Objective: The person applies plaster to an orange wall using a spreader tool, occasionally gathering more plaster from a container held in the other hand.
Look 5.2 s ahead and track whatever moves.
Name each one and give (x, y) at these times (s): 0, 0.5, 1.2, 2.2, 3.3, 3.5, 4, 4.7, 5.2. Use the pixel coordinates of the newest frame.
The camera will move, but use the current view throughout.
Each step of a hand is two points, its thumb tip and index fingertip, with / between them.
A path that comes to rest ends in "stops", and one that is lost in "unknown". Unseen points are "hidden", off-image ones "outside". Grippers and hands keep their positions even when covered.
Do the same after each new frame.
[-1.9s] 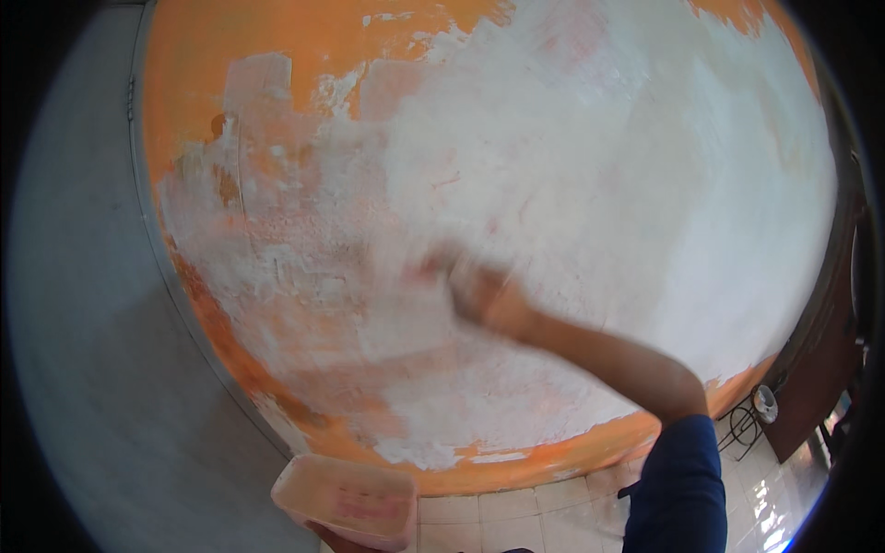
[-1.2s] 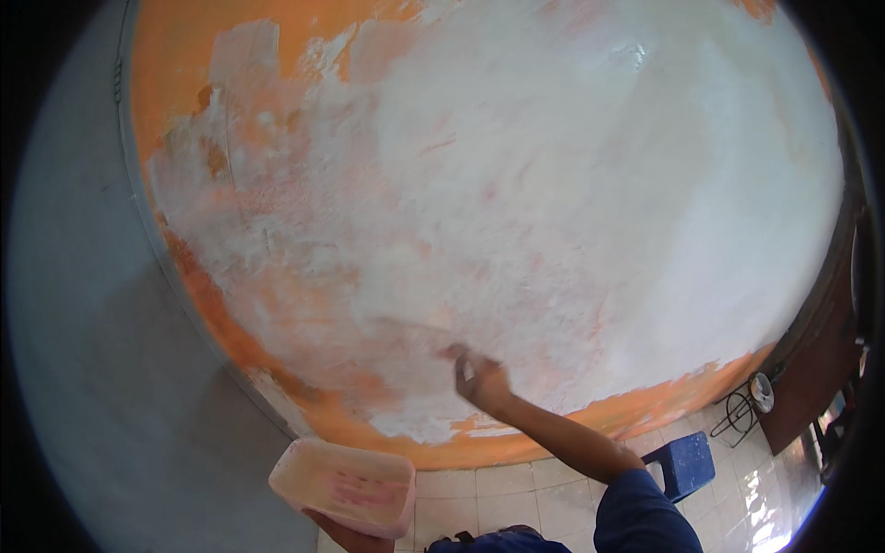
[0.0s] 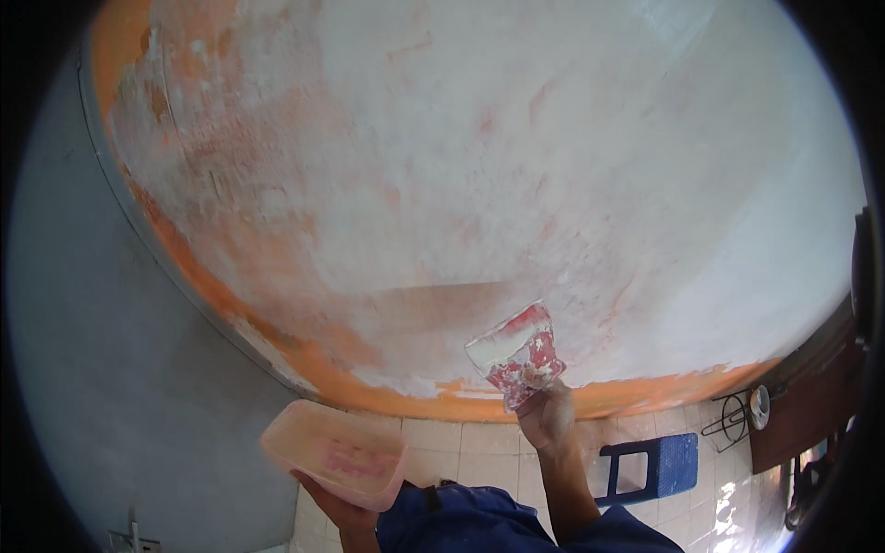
pink plastic plaster tub: (336, 453) (346, 441) (317, 415) (299, 388) (311, 390) (304, 395) (275, 416) (288, 389) (270, 403)
red plaster spreader: (516, 354) (506, 393) (476, 371) (450, 148) outside outside outside outside hidden
left hand: (293, 471)/(317, 433) (300, 456)/(324, 417) (269, 418)/(311, 388) (255, 386)/(302, 370) (263, 399)/(313, 381) (258, 401)/(306, 381) (228, 420)/(276, 382) (246, 395)/(288, 372) (228, 394)/(269, 372)
right hand: (538, 371)/(530, 358) (522, 407)/(513, 403) (488, 404)/(472, 407) (469, 244)/(495, 227) outside (373, 5)/outside outside (357, 16)/outside outside

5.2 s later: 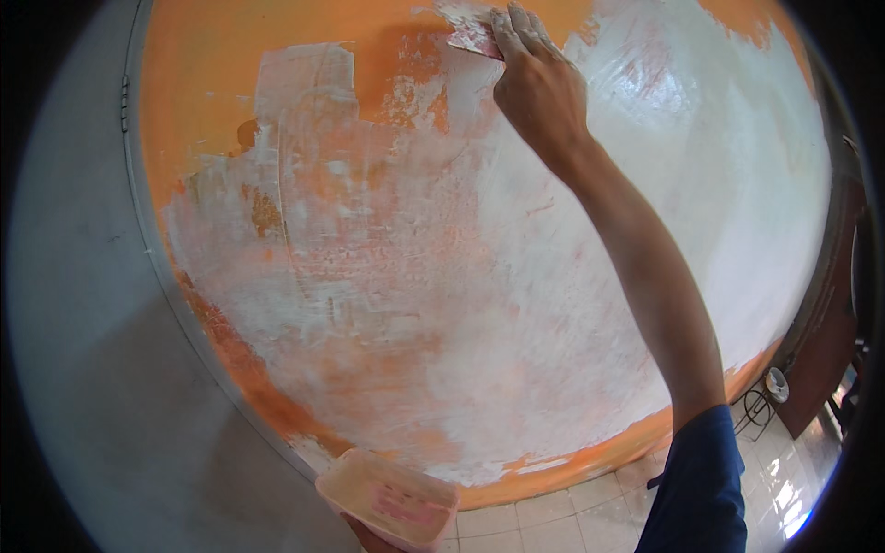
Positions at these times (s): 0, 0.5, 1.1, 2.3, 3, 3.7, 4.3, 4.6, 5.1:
pink plastic plaster tub: (387, 498) (376, 505) (362, 508) (368, 509) (376, 512) (366, 517) (358, 517) (360, 512) (359, 522)
red plaster spreader: (484, 33) (465, 154) (443, 156) (471, 75) (556, 47) (534, 41) (498, 33) (401, 327) (444, 106)
left hand: (340, 499)/(379, 472) (328, 507)/(367, 471) (318, 519)/(351, 480) (323, 512)/(356, 477) (329, 514)/(368, 481) (317, 525)/(359, 490) (318, 529)/(351, 497) (315, 522)/(351, 491) (313, 531)/(346, 498)
right hand: (501, 84)/(485, 44) (472, 179)/(441, 150) (463, 190)/(438, 163) (486, 121)/(459, 94) (559, 101)/(547, 89) (542, 86)/(534, 75) (507, 62)/(499, 54) (423, 367)/(417, 349) (460, 180)/(455, 172)

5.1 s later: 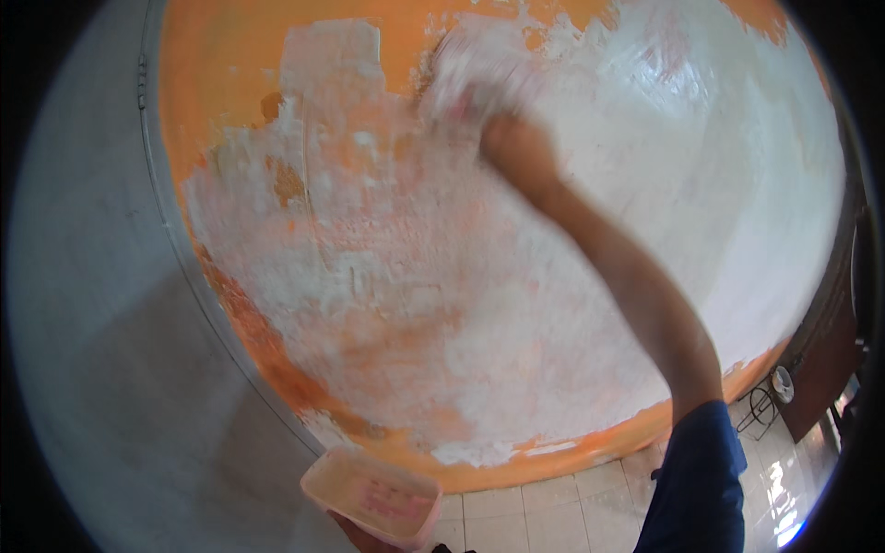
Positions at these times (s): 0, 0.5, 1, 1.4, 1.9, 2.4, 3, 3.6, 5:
pink plastic plaster tub: (373, 498) (376, 490) (398, 499) (452, 512) hidden hidden hidden hidden (411, 466)
red plaster spreader: (477, 76) (561, 102) (509, 409) (519, 467) (503, 500) (469, 532) (465, 533) (502, 503) (375, 89)
left hand: (327, 507)/(361, 472) (328, 505)/(364, 466) (357, 507)/(383, 480) (403, 507)/(428, 485) unknown
right hand: (491, 150)/(487, 141) (564, 176)/(557, 157) (523, 432)/(515, 420) (541, 473)/(534, 458) (528, 512)/(528, 496) (504, 541)/(497, 521) (484, 545)/(482, 539) (510, 512)/(508, 506) (378, 117)/(382, 72)

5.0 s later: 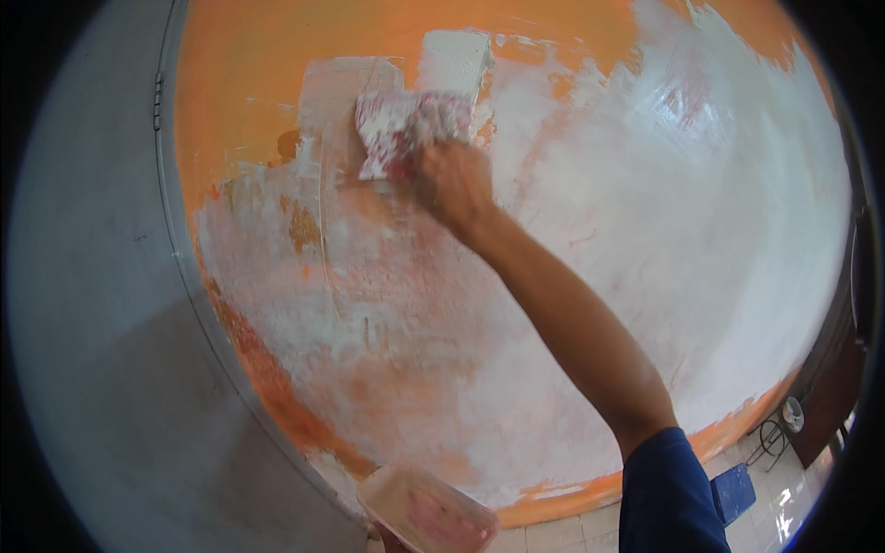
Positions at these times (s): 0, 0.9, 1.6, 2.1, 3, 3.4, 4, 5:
pink plastic plaster tub: (427, 509) hidden hidden (339, 522) (352, 522) (344, 535) stops
red plaster spreader: (411, 134) (427, 140) (417, 186) (404, 186) (419, 205) (489, 18) (504, 65) (458, 221)
right hand: (413, 163)/(418, 116) (437, 172)/(433, 149) (434, 216)/(420, 187) (424, 215)/(416, 199) (419, 236)/(415, 206) (503, 50)/(494, 33) (526, 87)/(508, 68) (470, 244)/(458, 221)

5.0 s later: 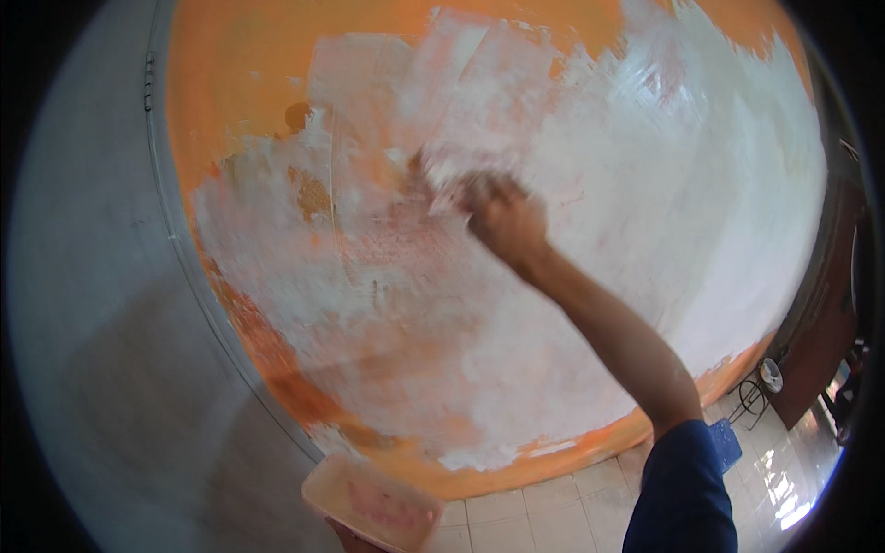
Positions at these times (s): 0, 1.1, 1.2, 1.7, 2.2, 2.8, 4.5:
red plaster spreader: (467, 182) (597, 28) (573, 64) (581, 124) (439, 280) (457, 268) (596, 66)
right hand: (478, 204)/(469, 183) (610, 64)/(598, 37) (574, 105)/(563, 86) (576, 153)/(562, 117) (460, 294)/(447, 268) (470, 290)/(448, 264) (589, 98)/(575, 62)

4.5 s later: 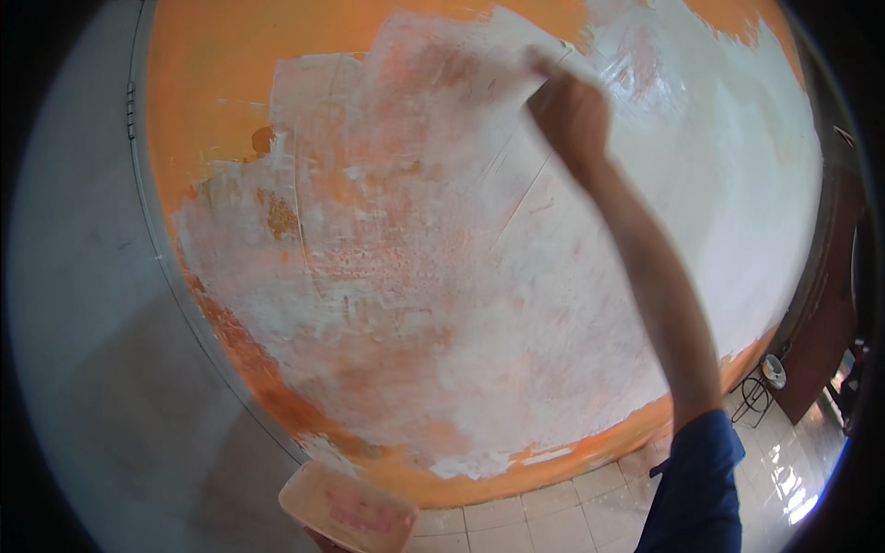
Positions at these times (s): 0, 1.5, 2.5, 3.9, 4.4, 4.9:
red plaster spreader: (546, 65) (551, 108) (490, 355) (488, 202) (496, 37) (395, 349)
right hand: (541, 100)/(524, 64) (568, 161)/(562, 126) (509, 379)/(496, 356) (496, 256)/(497, 251) (510, 80)/(500, 64) (404, 362)/(388, 339)

